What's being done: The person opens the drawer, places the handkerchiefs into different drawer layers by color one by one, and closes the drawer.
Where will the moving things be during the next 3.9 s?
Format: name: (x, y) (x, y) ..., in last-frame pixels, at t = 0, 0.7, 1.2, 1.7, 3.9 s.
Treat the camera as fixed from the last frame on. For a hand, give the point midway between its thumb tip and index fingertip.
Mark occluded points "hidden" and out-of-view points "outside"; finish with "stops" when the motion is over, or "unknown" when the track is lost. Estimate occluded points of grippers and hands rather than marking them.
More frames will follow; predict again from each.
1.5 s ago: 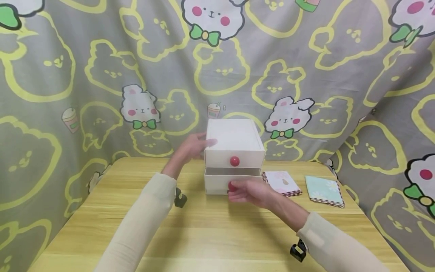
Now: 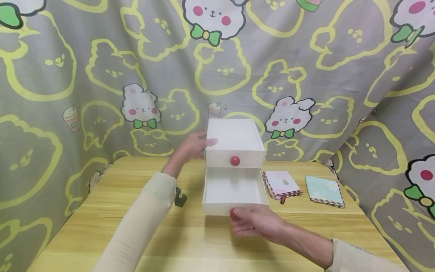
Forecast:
right hand: (233, 216) (246, 212) (266, 169) (300, 146) unknown

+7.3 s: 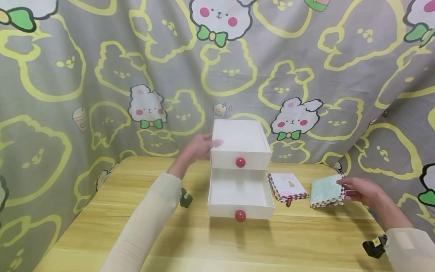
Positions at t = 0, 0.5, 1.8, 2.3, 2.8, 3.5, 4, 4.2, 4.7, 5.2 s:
mint green handkerchief: (328, 191) (323, 184) (285, 177) (268, 179) (263, 179) (263, 179) (250, 182) (247, 183) (237, 185) (236, 186)
right hand: (338, 184) (333, 175) (297, 161) (279, 165) (273, 165) (273, 166) (261, 173) (258, 173) (247, 176) (247, 178)

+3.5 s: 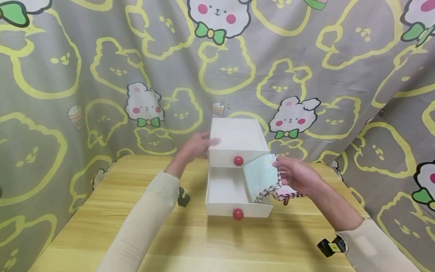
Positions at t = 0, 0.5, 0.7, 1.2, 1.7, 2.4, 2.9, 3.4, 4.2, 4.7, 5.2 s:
mint green handkerchief: (262, 178) (249, 181) (246, 182) (235, 185) (234, 186) (235, 188) (237, 190) stops
right hand: (271, 165) (259, 171) (256, 172) (245, 175) (245, 176) (248, 174) (250, 172) (253, 168) (244, 200) (241, 228) (238, 213)

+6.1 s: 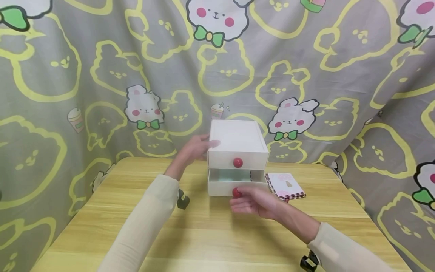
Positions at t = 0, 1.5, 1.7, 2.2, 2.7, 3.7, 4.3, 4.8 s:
white drawer with red knob (middle tier): (237, 186) (236, 178) stops
white drawer with red knob (bottom tier): hidden (231, 190) (231, 190) (231, 190) (234, 192) (234, 194) (235, 204) (235, 207)
right hand: (235, 193) (235, 178) (235, 183) (237, 196) (234, 193) (233, 198) (233, 214) (232, 221)

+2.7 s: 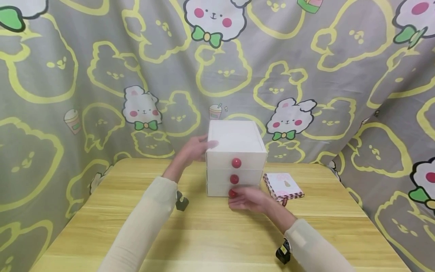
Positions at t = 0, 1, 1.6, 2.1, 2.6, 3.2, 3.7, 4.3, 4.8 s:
white drawer with red knob (bottom tier): (232, 192) (233, 194) (234, 204) (233, 207) (234, 212) stops
right hand: (232, 193) (232, 198) (232, 214) (231, 221) (231, 231) (232, 235) (247, 211) (277, 164) (294, 164)

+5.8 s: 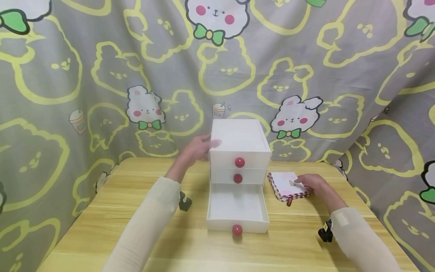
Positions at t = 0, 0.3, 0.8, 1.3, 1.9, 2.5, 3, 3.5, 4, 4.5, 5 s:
pale pink handkerchief: (289, 186) (288, 186) (287, 187) (284, 187) (282, 184) (285, 182) (287, 189) (270, 191) (257, 191) (250, 193) (244, 198)
right hand: (299, 181) (298, 183) (298, 187) (292, 183) (289, 177) (292, 170) (293, 175) (276, 177) (263, 179) (257, 180) (251, 185)

